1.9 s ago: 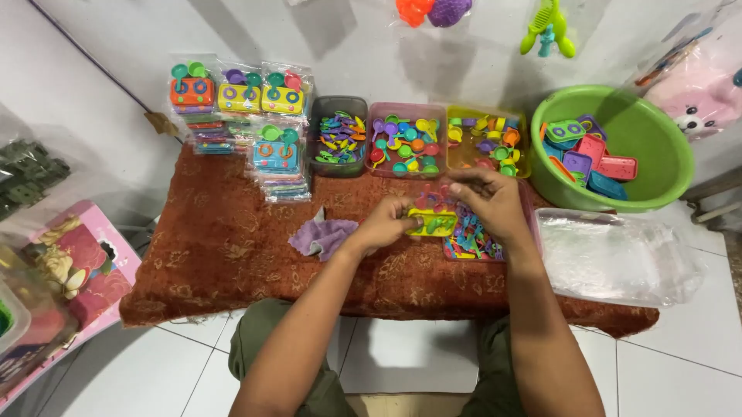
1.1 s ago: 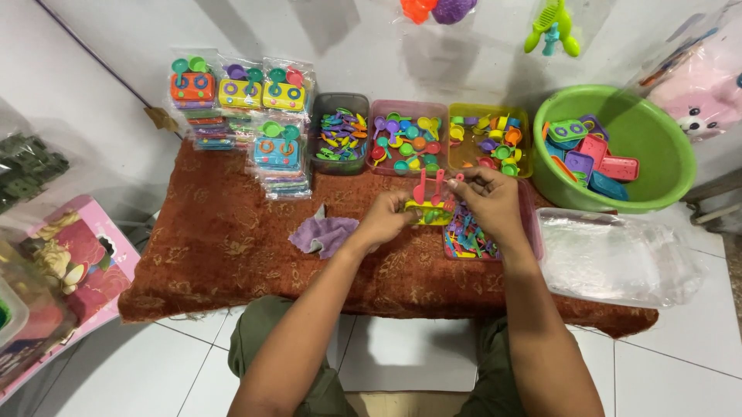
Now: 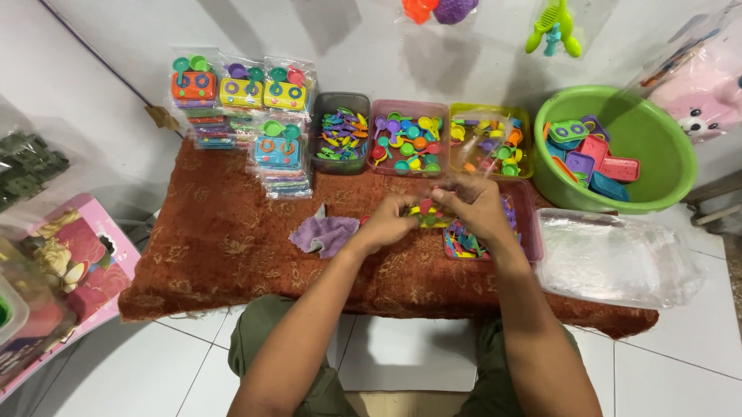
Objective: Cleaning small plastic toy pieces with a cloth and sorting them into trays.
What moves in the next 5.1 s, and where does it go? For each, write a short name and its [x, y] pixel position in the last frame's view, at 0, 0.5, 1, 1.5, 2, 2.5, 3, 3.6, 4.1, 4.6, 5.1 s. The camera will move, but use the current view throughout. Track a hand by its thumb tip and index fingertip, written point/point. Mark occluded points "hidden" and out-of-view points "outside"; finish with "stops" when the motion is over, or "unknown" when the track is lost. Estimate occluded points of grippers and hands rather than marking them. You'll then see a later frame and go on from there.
clear bag with yellow toy stove: [429, 211] [435, 212] [428, 199] [426, 194] [429, 196] [402, 202] [365, 190] [367, 207] [389, 233] [421, 242] [429, 244]
red toy pan: [364, 220] hidden hidden hidden hidden hidden [366, 227] [431, 188] [503, 146] [517, 129] [491, 158]
left hand: [417, 224]/[430, 208] [424, 225]/[436, 206] [411, 192]/[421, 180] [408, 185]/[414, 177] [414, 184]/[415, 173] [396, 178]/[396, 173] [342, 154]/[354, 153] [361, 168]/[367, 171] [392, 206]/[398, 209] [425, 215]/[430, 219] [439, 220]/[445, 214]
right hand: [436, 198]/[436, 185] [459, 184]/[457, 170] [451, 211]/[444, 166] [440, 210]/[440, 165] [442, 186]/[451, 182] [400, 215]/[397, 188] [377, 232]/[374, 228] [392, 212]/[393, 207] [501, 152]/[511, 150] [510, 148]/[521, 129] [489, 156]/[507, 151]

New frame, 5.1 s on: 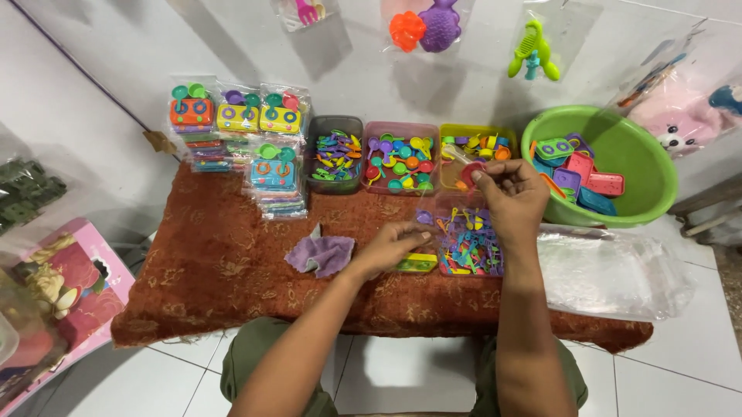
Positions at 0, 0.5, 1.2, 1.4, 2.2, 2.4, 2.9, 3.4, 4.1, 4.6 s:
clear bag with yellow toy stove: [419, 259] [420, 262] [418, 267] [417, 266] [417, 252] [415, 250] [421, 240] [417, 238] [411, 227] [415, 237]
red toy pan: [473, 175] [464, 184] [489, 175] [476, 179] [441, 220] [434, 218] [442, 209] [433, 217] [423, 198] [430, 227]
left hand: [428, 236]/[434, 230] [429, 239]/[438, 232] [432, 244]/[437, 242] [432, 240]/[438, 240] [421, 229]/[427, 218] [417, 225]/[424, 216] [414, 250]/[424, 221] [415, 245]/[421, 231] [402, 234]/[406, 210] [407, 244]/[417, 220]
right hand: [472, 173]/[488, 168] [467, 178]/[472, 168] [494, 169]/[508, 160] [484, 173]/[492, 164] [436, 204]/[442, 186] [435, 210]/[436, 195] [446, 200]/[449, 194] [442, 207]/[443, 203] [433, 224]/[435, 198] [434, 208]/[440, 193]

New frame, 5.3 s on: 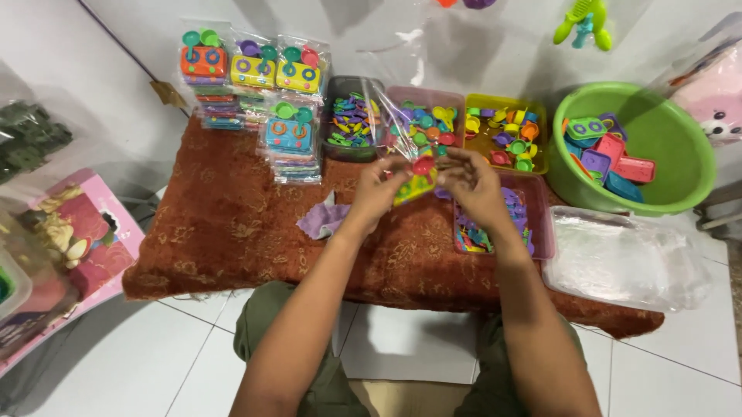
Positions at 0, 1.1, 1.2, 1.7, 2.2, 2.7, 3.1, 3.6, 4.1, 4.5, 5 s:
clear bag with yellow toy stove: [414, 183] [391, 185] [393, 189] [399, 195] [396, 193] [401, 193] [419, 205] [413, 210] [410, 218] [408, 217] [417, 223]
red toy pan: [423, 167] [404, 170] [407, 175] [412, 183] [411, 182] [415, 180] [434, 196] [431, 203] [430, 208] [429, 207] [438, 211]
purple toy pan: [443, 193] [418, 212] [417, 210] [414, 215] [410, 220] [428, 202] [542, 80] [479, 100] [477, 114] [466, 122] [460, 144]
left hand: [411, 176]/[411, 164] [390, 170]/[394, 162] [394, 175]/[397, 167] [398, 181]/[401, 175] [399, 181]/[401, 174] [401, 181]/[405, 173] [420, 193]/[424, 189] [421, 198]/[429, 193] [420, 203]/[430, 195] [419, 202]/[430, 195] [424, 206]/[437, 174]
right hand: [436, 182]/[448, 148] [429, 214]/[429, 204] [429, 216]/[428, 206] [411, 216]/[414, 214] [410, 224]/[413, 223] [428, 205]/[424, 201] [529, 101]/[547, 71] [470, 123]/[471, 108] [475, 131]/[477, 129] [474, 130]/[478, 124] [468, 124]/[466, 115]

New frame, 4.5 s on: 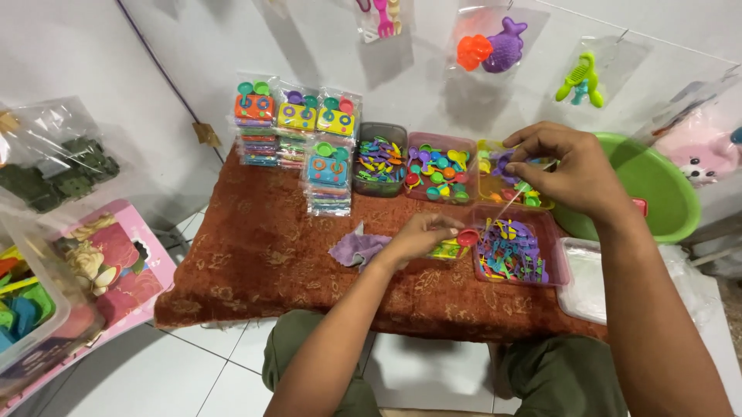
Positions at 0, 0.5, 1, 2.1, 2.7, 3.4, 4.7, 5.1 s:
clear bag with yellow toy stove: [449, 246] [458, 250] [457, 240] [477, 246] [473, 246] [472, 243] [465, 234] [465, 230]
red toy pan: [467, 237] [477, 240] [474, 231] hidden hidden [489, 236] [482, 229] [482, 226]
purple toy pan: [507, 166] [502, 183] [467, 208] [477, 222] [474, 227] [468, 233] [461, 226] [461, 224]
left hand: [453, 235]/[461, 229] [460, 237]/[469, 210] [453, 231]/[457, 196] [473, 250]/[477, 227] [471, 249]/[472, 226] [470, 220]/[471, 225] [463, 207]/[463, 203] [456, 204]/[452, 196]
right hand: [514, 172]/[517, 167] [509, 167]/[507, 160] [508, 167]/[540, 110] [481, 222]/[488, 203] [481, 220]/[490, 209] [493, 213]/[496, 212] [499, 213]/[502, 207] [498, 212]/[509, 201]

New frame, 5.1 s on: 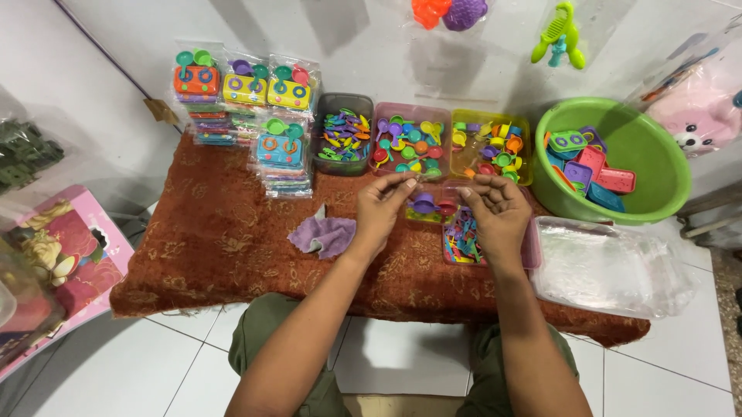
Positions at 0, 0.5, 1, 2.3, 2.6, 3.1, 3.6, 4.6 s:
clear bag with yellow toy stove: [428, 211] [426, 210] [426, 211] [425, 186] [303, 134] [261, 143] [276, 146] [275, 146]
red toy pan: [446, 206] [445, 206] [442, 208] [443, 172] [320, 112] [274, 125] [288, 130] [287, 129]
purple toy pan: [423, 204] [422, 202] [419, 203] [417, 167] [297, 110] [253, 123] [268, 126] [269, 126]
left hand: [416, 183]/[414, 172] [412, 184]/[410, 175] [412, 193]/[412, 187] [408, 193]/[393, 167] [290, 135]/[275, 119] [245, 143]/[233, 131] [265, 141]/[250, 132] [301, 169]/[262, 130]
right hand: [464, 190]/[476, 177] [460, 192]/[467, 186] [454, 193]/[456, 190] [451, 193]/[467, 166] [458, 204]/[450, 227] [438, 207]/[453, 242] [424, 203]/[440, 240] [434, 208]/[437, 225]

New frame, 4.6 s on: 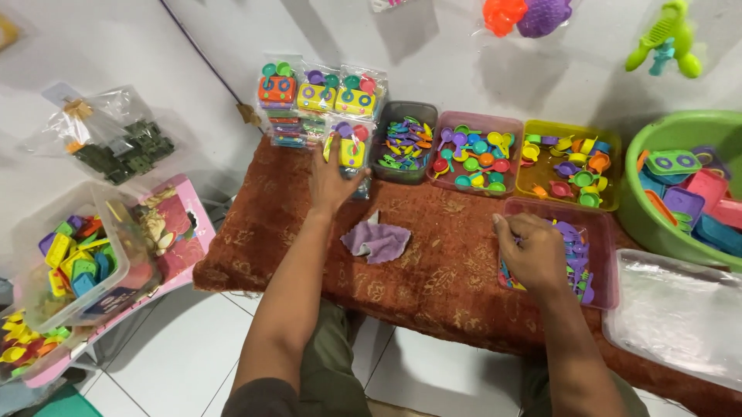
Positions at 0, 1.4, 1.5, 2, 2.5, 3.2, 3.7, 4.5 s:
purple cloth: [376, 240] [376, 240] [376, 240] [384, 237] [481, 214] [480, 208] [460, 213] [459, 217]
orange toy stove: [660, 208] [660, 208] [660, 208] [660, 208] [660, 208] [669, 190] [545, 181] [479, 188]
left hand: [369, 171]/[338, 134] [316, 157]/[293, 147] [317, 179]/[315, 180] [385, 229]/[375, 224] [430, 211]/[433, 203] [452, 217]/[462, 208] [455, 194]/[472, 191] [467, 187]/[466, 179]
right hand: [498, 220]/[499, 237] [485, 224]/[492, 240] [486, 225]/[492, 239] [492, 224]/[494, 234] [590, 183]/[592, 177] [684, 196]/[681, 196] [536, 200]/[556, 178] [489, 187]/[488, 193]

